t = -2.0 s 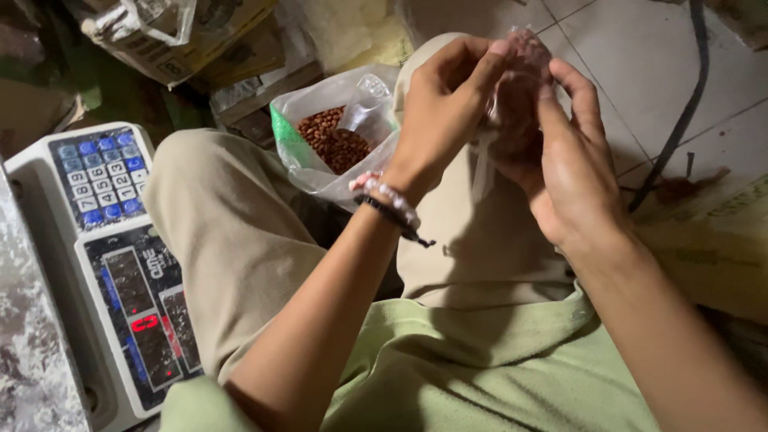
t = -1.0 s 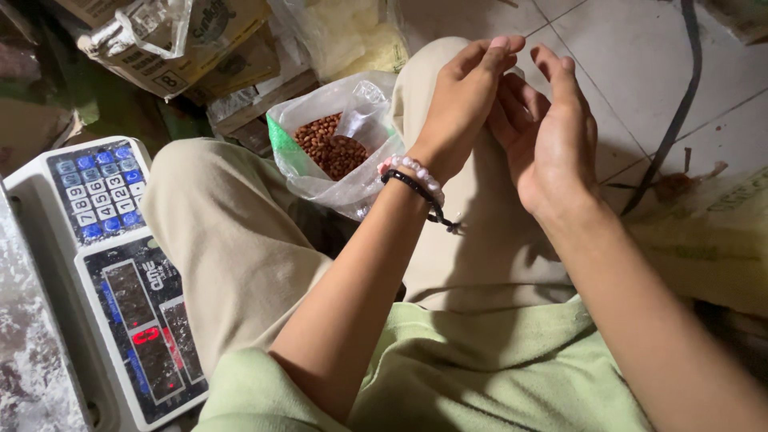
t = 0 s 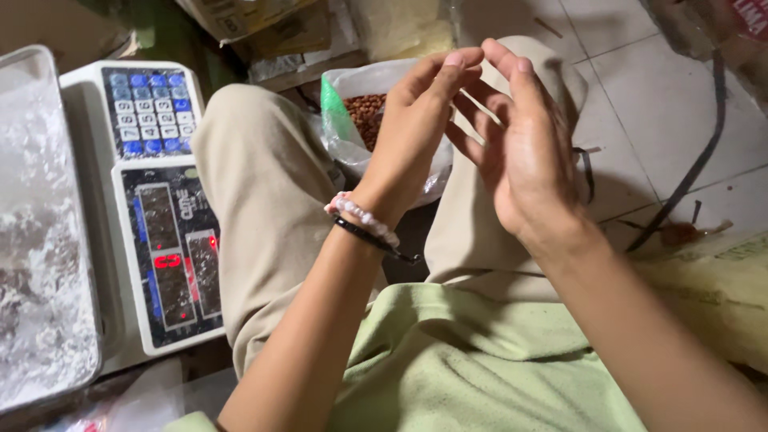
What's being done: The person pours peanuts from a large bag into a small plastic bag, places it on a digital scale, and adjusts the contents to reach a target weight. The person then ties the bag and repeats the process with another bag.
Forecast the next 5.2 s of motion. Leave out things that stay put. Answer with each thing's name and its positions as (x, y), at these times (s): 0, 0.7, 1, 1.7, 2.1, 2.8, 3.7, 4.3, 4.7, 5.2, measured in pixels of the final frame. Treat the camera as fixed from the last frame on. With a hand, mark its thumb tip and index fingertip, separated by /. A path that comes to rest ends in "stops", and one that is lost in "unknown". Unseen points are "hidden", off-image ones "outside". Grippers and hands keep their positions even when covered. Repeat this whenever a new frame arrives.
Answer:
small clear plastic bag: hidden hidden hidden outside outside (106, 401) (249, 167) (364, 107) (369, 103) (387, 100)
left hand: (453, 58)/(477, 50) (198, 174)/(227, 153) (120, 246)/(147, 219) outside/(70, 421) outside outside (222, 250)/(221, 228) (352, 108)/(346, 104) (391, 109)/(368, 89) (373, 121)/(360, 118)
right hand: (525, 59)/(482, 40) (248, 147)/(217, 138) (157, 221)/(141, 211) outside/(88, 410) outside/(161, 383) (99, 332)/(138, 347) (341, 89)/(345, 87) (382, 90)/(392, 93) (376, 119)/(393, 121) (386, 128)/(403, 131)

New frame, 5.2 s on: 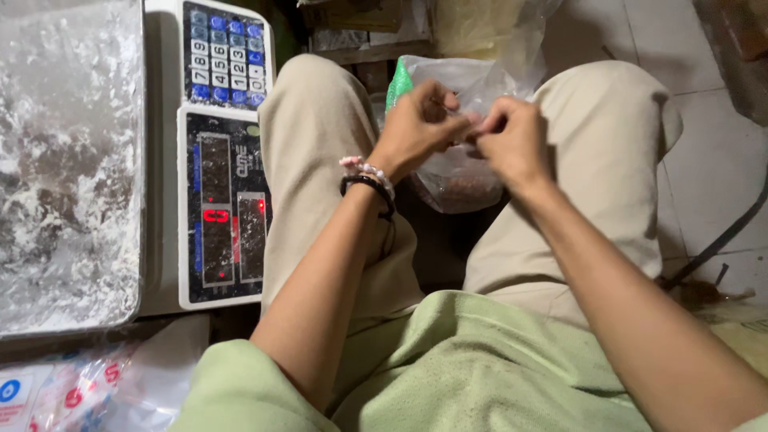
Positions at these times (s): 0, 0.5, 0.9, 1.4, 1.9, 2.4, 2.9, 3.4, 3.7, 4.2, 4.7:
small clear plastic bag: (486, 102) (471, 118) (464, 116) (466, 111) (451, 116) (441, 123) (456, 125) stops
left hand: (463, 120)/(447, 114) (456, 131)/(436, 125) (455, 131)/(442, 138) (455, 141)/(440, 124) (441, 122)/(433, 100) (434, 115)/(422, 109) (442, 134)/(436, 126) (440, 101)/(436, 107) (433, 96)/(443, 101) (438, 95)/(456, 106) (452, 101)/(447, 108)
right hand: (472, 130)/(490, 137) (455, 148)/(469, 153) (462, 135)/(466, 130) (468, 123)/(472, 122) (450, 135)/(460, 133) (453, 137)/(459, 119) (468, 129)/(467, 106) (476, 117)/(470, 105) (488, 101)/(494, 110) (494, 104)/(488, 99) (468, 134)/(463, 111)

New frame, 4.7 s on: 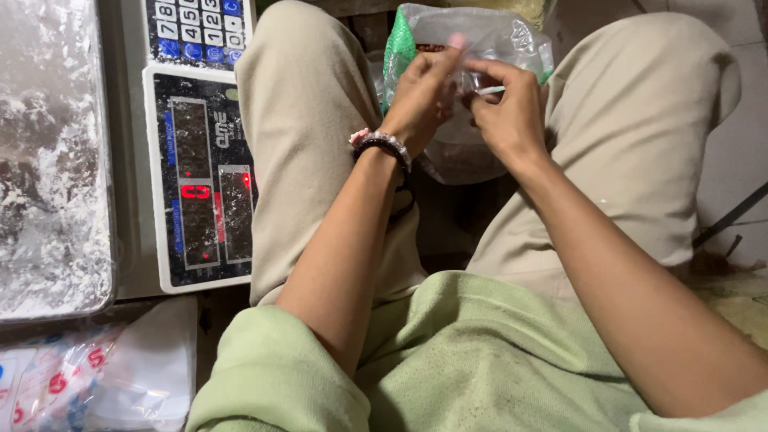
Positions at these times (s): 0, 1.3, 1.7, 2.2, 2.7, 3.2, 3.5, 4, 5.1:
small clear plastic bag: (458, 86) (448, 116) (451, 133) (450, 96) (447, 99) (444, 106) (447, 93) (436, 88) (445, 79)
clear plastic scoop cup: hidden (481, 77) (488, 74) (471, 67) (461, 75) (476, 77) (484, 70) (493, 65) (517, 57)
left hand: (454, 59)/(448, 67) (426, 128)/(435, 121) (435, 146)/(439, 133) (438, 104)/(434, 88) (431, 104)/(440, 99) (429, 118)/(438, 106) (446, 91)/(424, 86) (433, 88)/(428, 70) (425, 75)/(452, 64)
right hand: (473, 98)/(468, 71) (480, 102)/(487, 38) (479, 70)/(477, 27) (480, 88)/(468, 30) (468, 104)/(465, 52) (504, 52)/(490, 43) (521, 45)/(501, 36) (539, 50)/(523, 39) (574, 40)/(552, 28)

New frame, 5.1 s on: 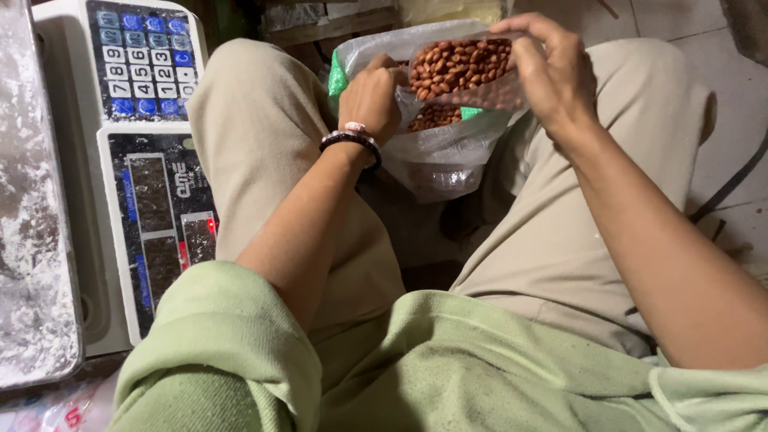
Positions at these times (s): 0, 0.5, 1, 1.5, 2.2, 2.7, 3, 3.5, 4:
left hand: (384, 94)/(410, 80) (406, 109)/(404, 76) (410, 106)/(405, 77) (409, 104)/(406, 73) (407, 104)/(405, 68) (406, 102)/(404, 65) stops
right hand: (522, 49)/(500, 38) (493, 58)/(486, 39) (482, 60)/(483, 35) (477, 54)/(481, 34) (466, 40)/(511, 16) (459, 39)/(476, 20) (459, 39)/(476, 18) (464, 32)/(509, 3) (464, 34)/(506, 24)

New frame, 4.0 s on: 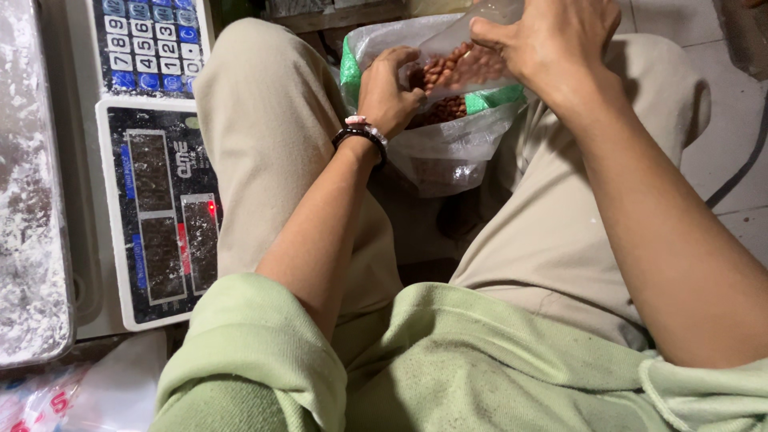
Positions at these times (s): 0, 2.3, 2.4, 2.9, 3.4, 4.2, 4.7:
left hand: (417, 92)/(415, 52) (407, 87)/(407, 50) (407, 87)/(407, 50) (406, 87)/(408, 52) (417, 90)/(411, 59) (400, 82)/(396, 74) (412, 74)/(415, 60)
right hand: (485, 25)/(528, 17) (473, 53)/(499, 7) (472, 67)/(488, 19) (451, 76)/(442, 85) (438, 81)/(437, 85) (437, 77)/(437, 66) (452, 77)/(431, 68)

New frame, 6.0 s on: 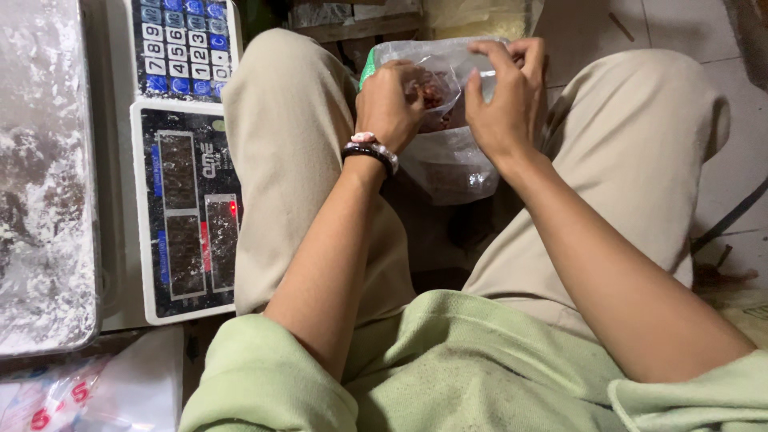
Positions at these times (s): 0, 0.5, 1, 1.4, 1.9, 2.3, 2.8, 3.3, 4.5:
clear plastic scoop cup: (482, 84) (471, 94) (466, 87) (463, 87) (460, 82) (460, 85) (476, 83) (503, 68) (505, 37)
left hand: (415, 95)/(420, 72) (416, 89)/(422, 73) (422, 97)/(432, 84) (428, 103)/(439, 89) (432, 106)/(440, 87) (422, 88)/(431, 71) (409, 86)/(412, 63) (413, 89)/(414, 60) (410, 86)/(414, 53)
right hand: (470, 84)/(471, 52) (456, 120)/(472, 74) (475, 92)/(465, 62) (462, 80)/(453, 51) (444, 89)/(456, 58) (459, 81)/(464, 42) (512, 46)/(494, 44) (550, 6)/(564, 27) outside

